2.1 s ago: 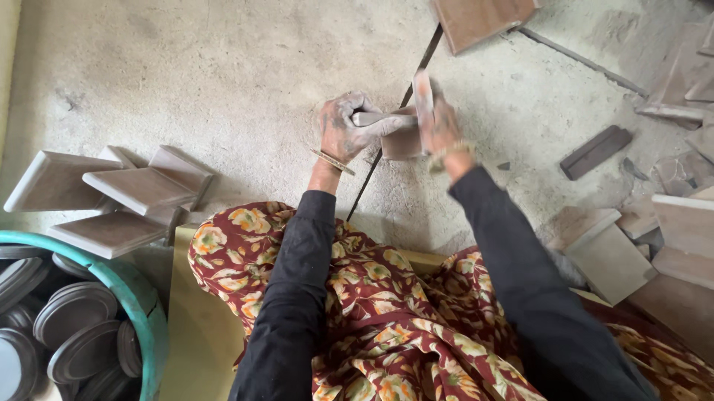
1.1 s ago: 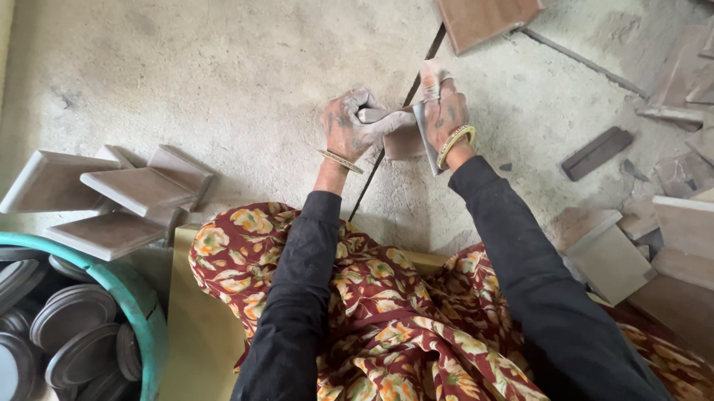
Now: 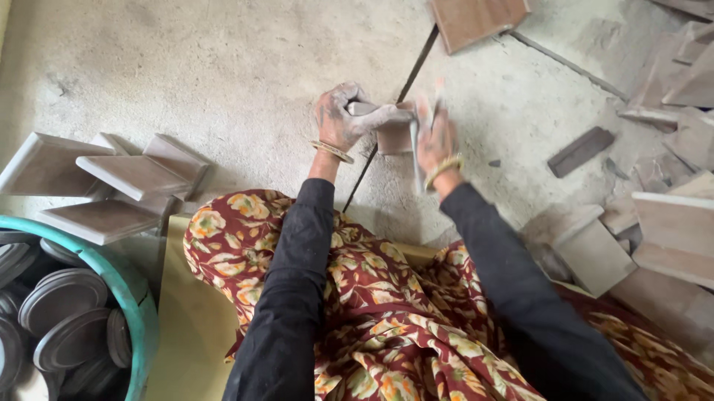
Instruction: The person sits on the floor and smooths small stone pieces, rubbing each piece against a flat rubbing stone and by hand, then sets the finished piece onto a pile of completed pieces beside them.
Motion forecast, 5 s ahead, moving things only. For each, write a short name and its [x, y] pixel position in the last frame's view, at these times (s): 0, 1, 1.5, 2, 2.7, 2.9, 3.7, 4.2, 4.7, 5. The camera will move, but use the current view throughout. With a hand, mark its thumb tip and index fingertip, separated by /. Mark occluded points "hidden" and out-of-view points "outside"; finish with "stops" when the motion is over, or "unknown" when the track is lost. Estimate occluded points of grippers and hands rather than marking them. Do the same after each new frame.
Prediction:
dusty brown T-shaped stone piece: [392, 126] [394, 122] [388, 136] [376, 150] [382, 146] [384, 143] [401, 136] [399, 130] stops
flat grey rubbing pad: [416, 150] [412, 180] [432, 175] [402, 134] [404, 112] [424, 172] [449, 172] [402, 145] [396, 133] [403, 124]
left hand: [391, 107]/[364, 108] [383, 104]/[365, 103] [389, 195]/[388, 154] [380, 138]/[350, 127] [380, 129]/[354, 109] [386, 125]/[357, 106] [389, 106]/[376, 105] [377, 107]/[378, 117] [377, 106]/[375, 115] [383, 105]/[384, 112]
right hand: [423, 108]/[432, 100] [413, 156]/[418, 159] [451, 129]/[439, 144] [405, 102]/[414, 64] [410, 80]/[418, 68] [424, 142]/[433, 142] [426, 142]/[471, 97] [407, 177]/[410, 137] [399, 144]/[397, 116] [405, 131]/[401, 115]

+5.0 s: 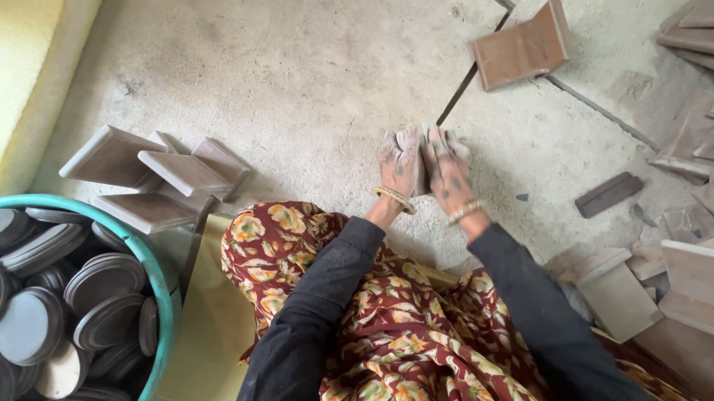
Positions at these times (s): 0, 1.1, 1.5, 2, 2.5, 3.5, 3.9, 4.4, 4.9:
dusty brown T-shaped stone piece: [422, 156] [421, 157] [436, 159] [429, 160] [424, 155] [425, 155] [431, 161] [423, 161] [422, 144]
flat grey rubbing pad: [431, 150] [436, 145] [408, 138] [401, 147] [437, 126] [440, 127] [464, 132] [435, 141] [485, 163]
left hand: [415, 131]/[414, 138] [388, 130]/[426, 132] [381, 126]/[417, 130] [384, 124]/[424, 129] [427, 188]/[430, 161] [427, 177]/[424, 158] [423, 169]/[420, 150] [433, 170]/[428, 145] [423, 142]/[417, 120]
right hand: [432, 158]/[429, 142] [432, 169]/[425, 143] [405, 195]/[405, 155] [401, 193]/[400, 171] [455, 186]/[434, 136] [445, 148]/[452, 122] [459, 147]/[459, 117] [440, 166]/[443, 139] [493, 190]/[495, 163]

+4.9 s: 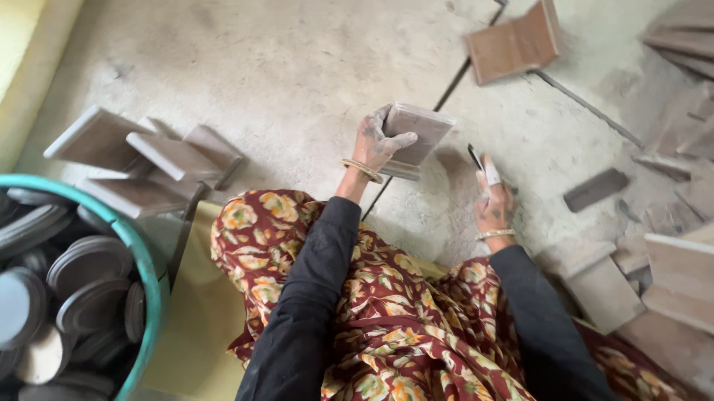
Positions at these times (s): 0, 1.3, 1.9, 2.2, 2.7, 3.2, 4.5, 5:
dusty brown T-shaped stone piece: [415, 136] [173, 102] [187, 93] stops
reddish-brown T-shaped stone piece: [513, 46] [513, 46] [513, 46] [513, 46] [505, 64] [461, 163] [411, 166] [415, 166]
flat grey rubbing pad: [476, 159] [472, 153] [448, 161] [422, 164] [410, 159] [419, 144] [412, 129] [415, 130]
left hand: [416, 135]/[410, 114] [226, 85]/[213, 45] [264, 90]/[275, 76] [437, 90]/[441, 46] [424, 97]/[448, 45] [365, 131]/[413, 131] [416, 160]/[417, 153] [418, 159]/[420, 154]
right hand: [485, 186]/[487, 159] [478, 188]/[478, 173] [451, 190]/[455, 170] [424, 198]/[424, 181] [409, 188]/[417, 158] [421, 170]/[422, 152] [418, 156]/[424, 129] [427, 161]/[429, 139]

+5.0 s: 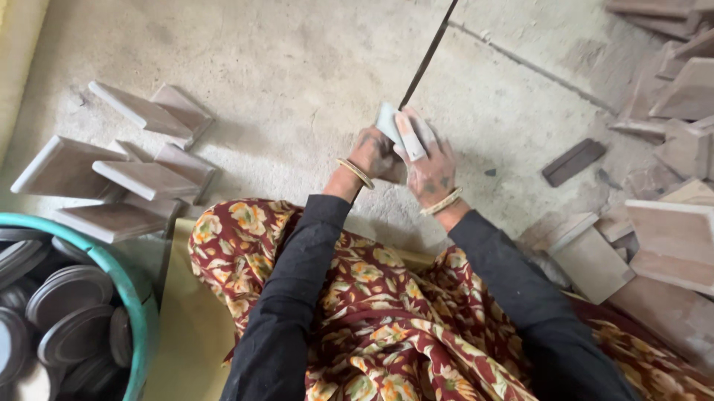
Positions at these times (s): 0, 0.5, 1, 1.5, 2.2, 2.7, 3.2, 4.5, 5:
reddish-brown T-shaped stone piece: [390, 159] [387, 160] [387, 149] [392, 164] [401, 155] [411, 154] [395, 145] [394, 137] [395, 150]
flat grey rubbing pad: [389, 123] [382, 125] [424, 131] [396, 120] [427, 130] [426, 136] [402, 138] [476, 119] [411, 129]
left hand: [399, 151]/[401, 146] [395, 145]/[398, 127] [401, 147]/[400, 112] [403, 156]/[401, 127] [403, 160]/[404, 128] [403, 157]/[405, 126] [399, 151]/[389, 120] [400, 143]/[382, 125] [399, 158]/[388, 138]
right hand: [406, 153]/[405, 131] [400, 144]/[396, 124] [439, 153]/[445, 125] [397, 141]/[399, 111] [421, 148]/[423, 130] [444, 145]/[444, 120] [407, 155]/[412, 132] [489, 134]/[478, 111] [425, 151]/[425, 113]

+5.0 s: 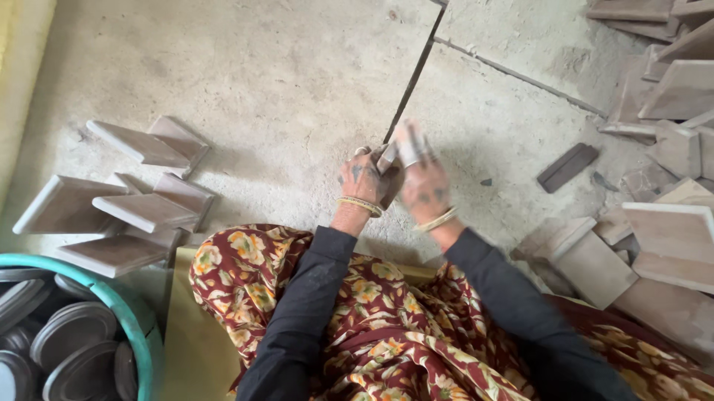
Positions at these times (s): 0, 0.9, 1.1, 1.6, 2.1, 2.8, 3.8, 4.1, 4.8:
reddish-brown T-shaped stone piece: [389, 167] [381, 165] [384, 157] [386, 155] [385, 157] [392, 165] [388, 158] [386, 155] [391, 150]
flat grey rubbing pad: [405, 143] [389, 138] [377, 150] [404, 141] [389, 156] [397, 158] [397, 138] [399, 138] [376, 169]
left hand: [395, 171]/[384, 152] [376, 168]/[376, 151] [381, 170]/[378, 160] [392, 197]/[383, 158] [375, 189]/[373, 165] [385, 191]/[381, 161] [383, 183]/[376, 156] [380, 182]/[374, 160] [378, 187]/[368, 175]
right hand: [421, 163]/[417, 126] [406, 166]/[401, 136] [404, 166]/[402, 147] [408, 163]/[406, 156] [413, 178]/[390, 146] [421, 177]/[412, 166] [412, 174]/[411, 159] [417, 164]/[413, 151] [400, 178]/[401, 171]

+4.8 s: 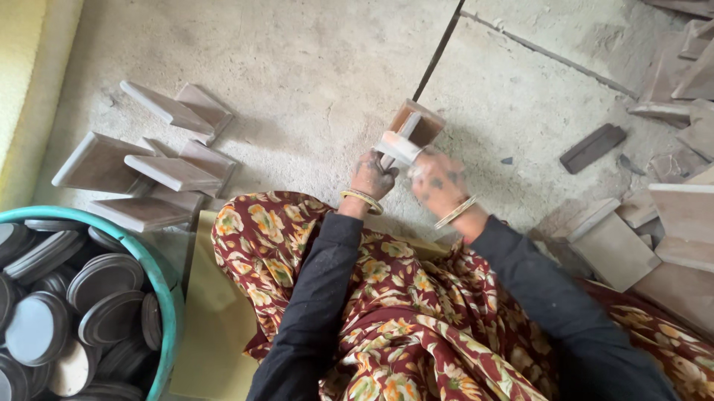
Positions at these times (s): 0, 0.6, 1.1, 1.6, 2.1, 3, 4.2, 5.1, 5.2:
reddish-brown T-shaped stone piece: [409, 131] [409, 137] [395, 120] [402, 128] [407, 130] [399, 130] [404, 132] [407, 127] [401, 123]
flat grey rubbing pad: [394, 149] [418, 118] [403, 144] [361, 128] [360, 105] [392, 138] [404, 123] [396, 130] [383, 131]
left hand: [394, 168]/[385, 156] [401, 163]/[394, 136] [379, 114]/[376, 108] [351, 117]/[374, 103] [354, 127]/[374, 116] [354, 119]/[380, 110] [384, 118]/[380, 103] [366, 109]/[388, 113] [358, 109]/[373, 110]
right hand: [418, 159]/[418, 153] [433, 149]/[433, 136] [404, 164]/[412, 136] [364, 155]/[368, 115] [355, 119]/[370, 88] [394, 154]/[399, 135] [401, 142]/[407, 117] [390, 169]/[388, 152] [390, 176]/[390, 137]

